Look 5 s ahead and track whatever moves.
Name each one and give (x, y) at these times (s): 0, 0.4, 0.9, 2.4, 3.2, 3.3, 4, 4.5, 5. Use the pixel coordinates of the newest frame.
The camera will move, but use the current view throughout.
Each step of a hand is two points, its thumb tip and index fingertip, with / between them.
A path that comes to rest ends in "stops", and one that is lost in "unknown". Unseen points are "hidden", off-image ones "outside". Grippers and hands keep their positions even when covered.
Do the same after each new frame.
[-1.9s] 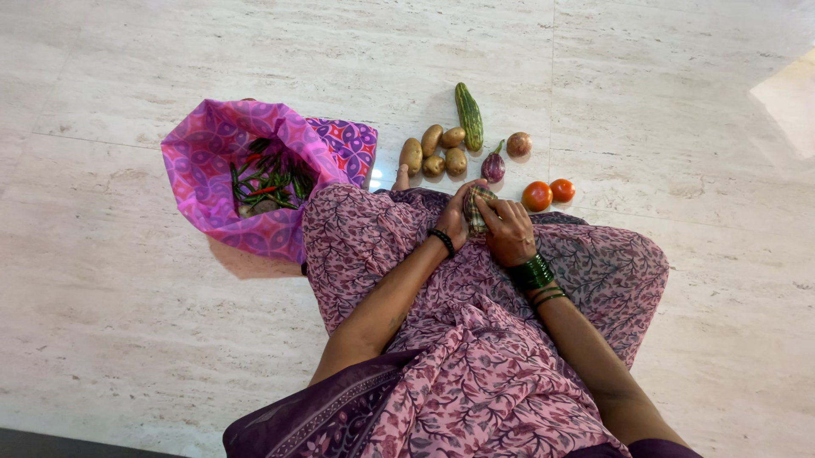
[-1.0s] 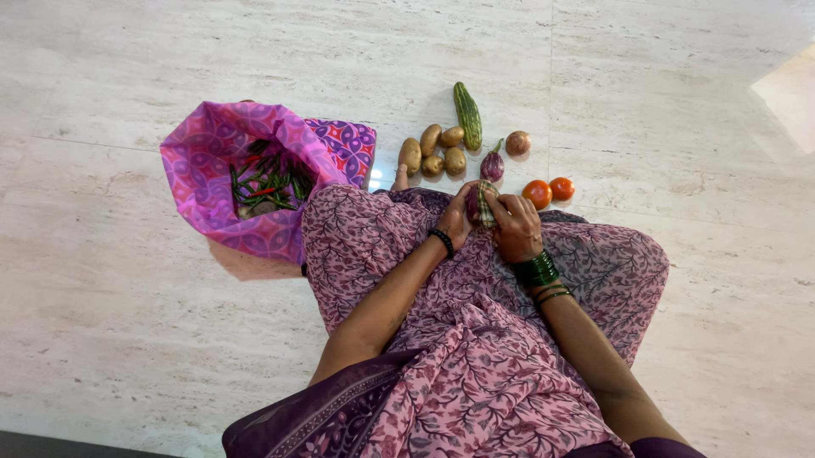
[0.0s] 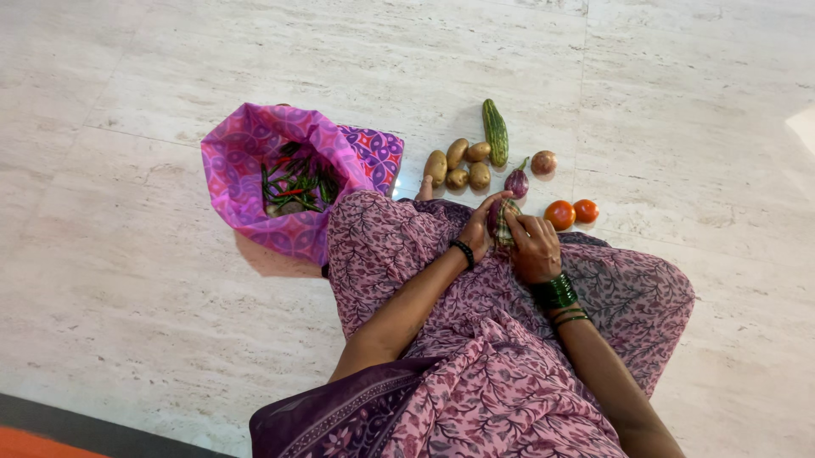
small purple eggplant: (497, 216) (496, 216) (503, 224) (493, 218) (496, 212) (492, 207) (491, 198) (496, 209) (514, 196)
green checkered cloth: (508, 225) (507, 224) (517, 224) (506, 221) (510, 216) (509, 217) (502, 222) (516, 215) (589, 206)
left hand: (495, 202)/(509, 193) (493, 198)/(508, 193) (500, 207)/(514, 203) (495, 200)/(509, 193) (490, 194)/(504, 187) (487, 192)/(498, 184) (483, 188)/(494, 180) (490, 195)/(501, 188) (529, 218)/(530, 190)
right hand: (516, 233)/(508, 209) (521, 236)/(510, 210) (521, 236)/(520, 205) (519, 232)/(508, 206) (521, 231)/(512, 201) (517, 225)/(510, 202) (507, 222)/(499, 206) (519, 222)/(520, 201) (590, 203)/(598, 198)

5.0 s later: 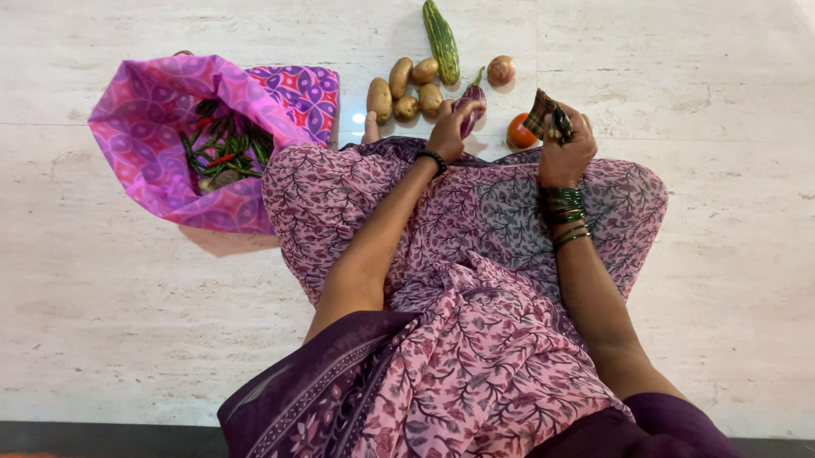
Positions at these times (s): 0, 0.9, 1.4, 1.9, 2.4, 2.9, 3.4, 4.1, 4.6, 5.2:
small purple eggplant: (467, 117) (485, 130) stops
green checkered cloth: (548, 118) (528, 112) (530, 108) (538, 109) (531, 114) (513, 117) (485, 124) (475, 134) stops
brown potato: (225, 179) (225, 179) (221, 163) (215, 141) (205, 109) (471, 112) (464, 125) (459, 133) stops
left hand: (487, 141)/(484, 108) (452, 131)/(488, 94) (234, 165)/(242, 153) (247, 170)/(255, 157) (192, 141)/(194, 105) (457, 95)/(478, 86) (459, 107)/(476, 96) (457, 115)/(473, 109) (455, 112)/(471, 105) (460, 114)/(476, 102)
right hand: (549, 114)/(557, 106) (530, 108)/(539, 99) (530, 106)/(538, 98) (539, 107)/(546, 99) (532, 112)/(540, 103) (514, 115)/(514, 96) (496, 134)/(483, 105) (477, 141)/(470, 119) (487, 142)/(473, 115) (482, 143)/(467, 120)

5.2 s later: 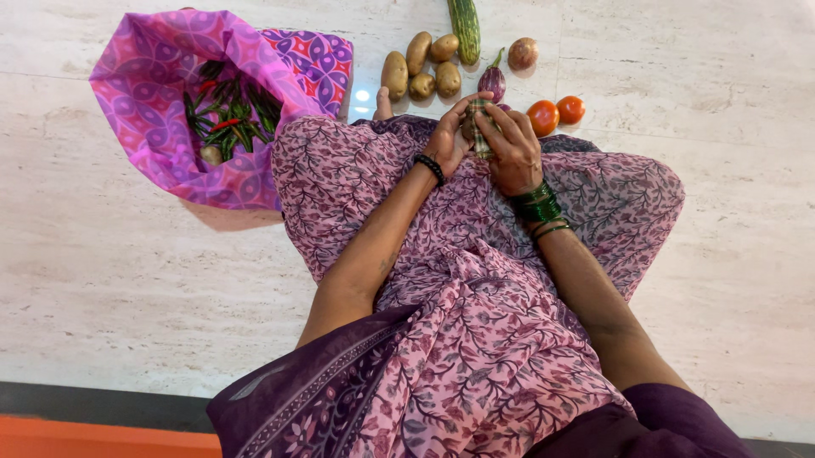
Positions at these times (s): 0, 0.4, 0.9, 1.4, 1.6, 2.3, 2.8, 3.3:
green checkered cloth: (480, 130) (486, 127) (478, 129) (485, 129) (465, 138) (478, 132) (486, 130) (493, 128)
right hand: (491, 139)/(478, 115) (489, 138)/(484, 110) (491, 136)/(477, 113) (490, 141)/(484, 113) (471, 157)/(459, 134) (494, 148)/(483, 113) (491, 141)/(489, 110) (500, 136)/(496, 106)

